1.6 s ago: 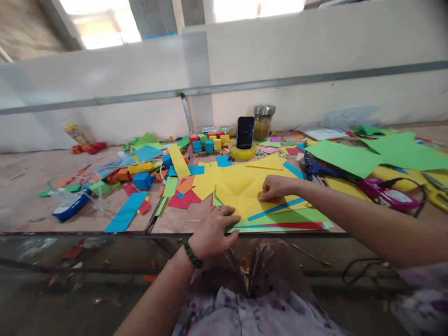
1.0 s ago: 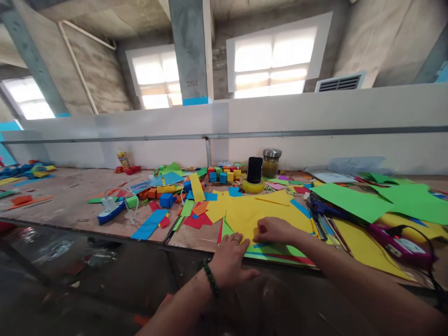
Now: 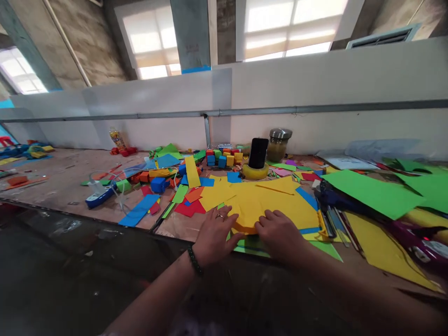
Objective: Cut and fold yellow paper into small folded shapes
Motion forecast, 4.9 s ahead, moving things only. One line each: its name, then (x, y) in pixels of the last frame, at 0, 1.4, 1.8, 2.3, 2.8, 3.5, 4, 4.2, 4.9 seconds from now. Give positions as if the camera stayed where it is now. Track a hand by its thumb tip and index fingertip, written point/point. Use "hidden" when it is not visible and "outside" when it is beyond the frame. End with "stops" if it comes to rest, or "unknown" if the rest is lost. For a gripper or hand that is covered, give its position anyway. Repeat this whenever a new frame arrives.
small folded yellow paper: (248, 213) (240, 210) stops
left hand: (241, 232)/(236, 216) (236, 240)/(235, 234) (235, 238)/(239, 228) (234, 238)/(239, 230) (234, 238)/(239, 230) (232, 240)/(237, 229) (232, 239)/(238, 230) (232, 240)/(238, 232) (232, 241)/(237, 233)
right hand: (261, 229)/(261, 233) (243, 214)/(251, 218) stops

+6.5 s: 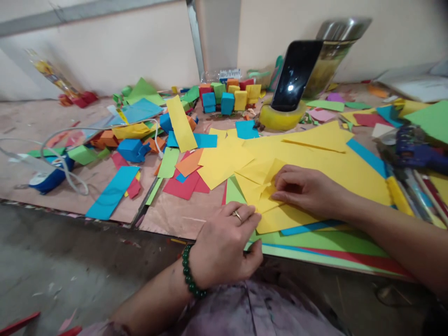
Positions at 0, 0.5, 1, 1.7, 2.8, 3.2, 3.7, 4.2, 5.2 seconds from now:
small folded yellow paper: (262, 186) (264, 187) (265, 188) (264, 187) (266, 188) (276, 185) (264, 189) (263, 191) (276, 182)
left hand: (259, 241)/(264, 220) (259, 241)/(264, 219) (259, 237)/(262, 215) (260, 234)/(264, 219) (259, 234)/(262, 220) (259, 233)/(259, 226) (253, 234)/(259, 225) (250, 232)/(257, 226) (249, 227)/(258, 215)
right hand: (272, 196)/(282, 197) (271, 194)/(280, 194) (272, 195)/(280, 192) (270, 192)/(274, 188) (278, 202)/(286, 201) (299, 194)/(312, 192) (261, 210)/(276, 206) (262, 213)/(283, 209) (286, 168)/(284, 156)

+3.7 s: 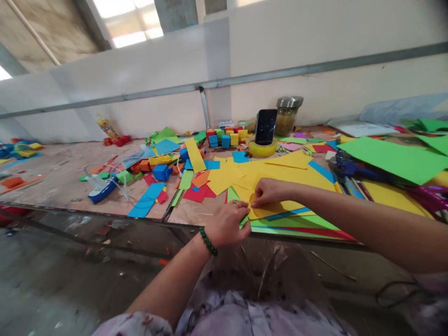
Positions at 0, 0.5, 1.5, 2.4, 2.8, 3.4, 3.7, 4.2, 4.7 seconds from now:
small folded yellow paper: (252, 192) (252, 193) (260, 188) (259, 199) (254, 196) (251, 193) stops
left hand: (248, 222)/(251, 218) (245, 222)/(250, 219) (244, 217)/(249, 209) (255, 211)/(250, 199) (251, 212)/(252, 209) (249, 211)/(251, 214) (249, 211)/(252, 205) (249, 216)/(253, 208) (249, 215)/(253, 211)
right hand: (252, 207)/(263, 205) (252, 208)/(266, 206) (266, 179)/(266, 173) (270, 205)/(260, 205) (270, 203)/(264, 202) (257, 193)/(263, 196) stops

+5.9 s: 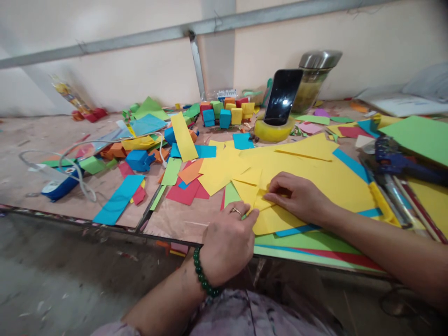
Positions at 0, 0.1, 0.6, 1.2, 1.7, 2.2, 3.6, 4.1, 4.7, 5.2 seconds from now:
small folded yellow paper: (256, 192) (257, 192) (257, 192) (258, 192) (260, 192) (266, 190) (269, 192) (268, 191) (265, 189) (270, 183)
left hand: (246, 225)/(259, 211) (246, 225)/(259, 212) (250, 227)/(260, 212) (249, 223)/(262, 216) (250, 221)/(261, 215) (249, 222)/(259, 219) (249, 220)/(248, 221) (246, 223)/(244, 223) (246, 223)/(251, 219) (243, 218)/(248, 219)
right hand: (265, 195)/(272, 197) (265, 195)/(272, 197) (265, 194)/(272, 197) (268, 195)/(269, 191) (265, 204)/(270, 188) (285, 196)/(292, 187) (296, 208)/(289, 210) (293, 204)/(285, 203) (272, 205)/(294, 205) (289, 182)/(304, 188)

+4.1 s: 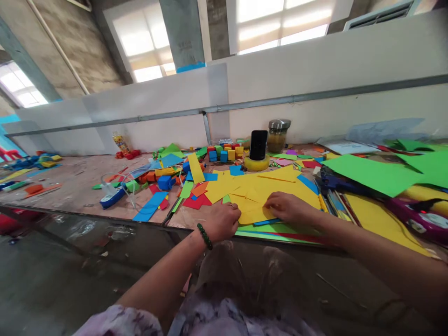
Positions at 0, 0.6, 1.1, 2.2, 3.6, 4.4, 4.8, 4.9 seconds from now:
small folded yellow paper: (250, 199) (249, 198) (253, 195) (259, 155) (252, 160) stops
left hand: (236, 220)/(236, 221) (237, 220)/(241, 220) (234, 216)/(239, 220) (243, 161)/(243, 161) (251, 171)/(255, 169) (250, 165)/(252, 168) stops
right hand: (267, 207)/(264, 209) (254, 209)/(269, 209) (263, 193)/(275, 198) (273, 155)/(272, 151) (260, 172)/(257, 168) (260, 164)/(262, 167) (260, 164)/(265, 161) (261, 164)/(267, 162)

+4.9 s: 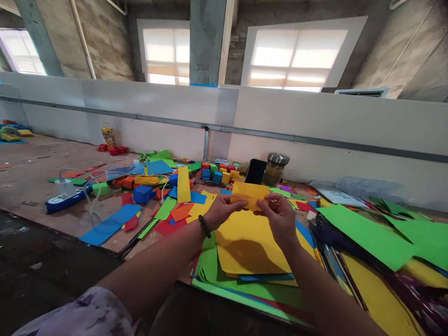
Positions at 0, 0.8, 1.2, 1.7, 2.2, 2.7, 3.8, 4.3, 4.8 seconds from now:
small folded yellow paper: (249, 195) (251, 196) (253, 198) (251, 198) (252, 202) (238, 199) (253, 211) (256, 216) (256, 215)
left hand: (249, 203)/(249, 201) (250, 201)/(250, 202) (249, 203)/(249, 190) (247, 200)/(243, 188) (243, 196)/(246, 198) (237, 186)/(250, 191) (260, 218)/(260, 224) (255, 220)/(262, 213) (257, 222)/(262, 219)
right hand: (258, 201)/(265, 200) (255, 204)/(257, 202) (258, 202)/(262, 192) (255, 203)/(255, 197) (262, 203)/(258, 199) (241, 216)/(239, 203) (261, 210)/(265, 208) (259, 218)/(257, 210) (258, 218)/(256, 213)

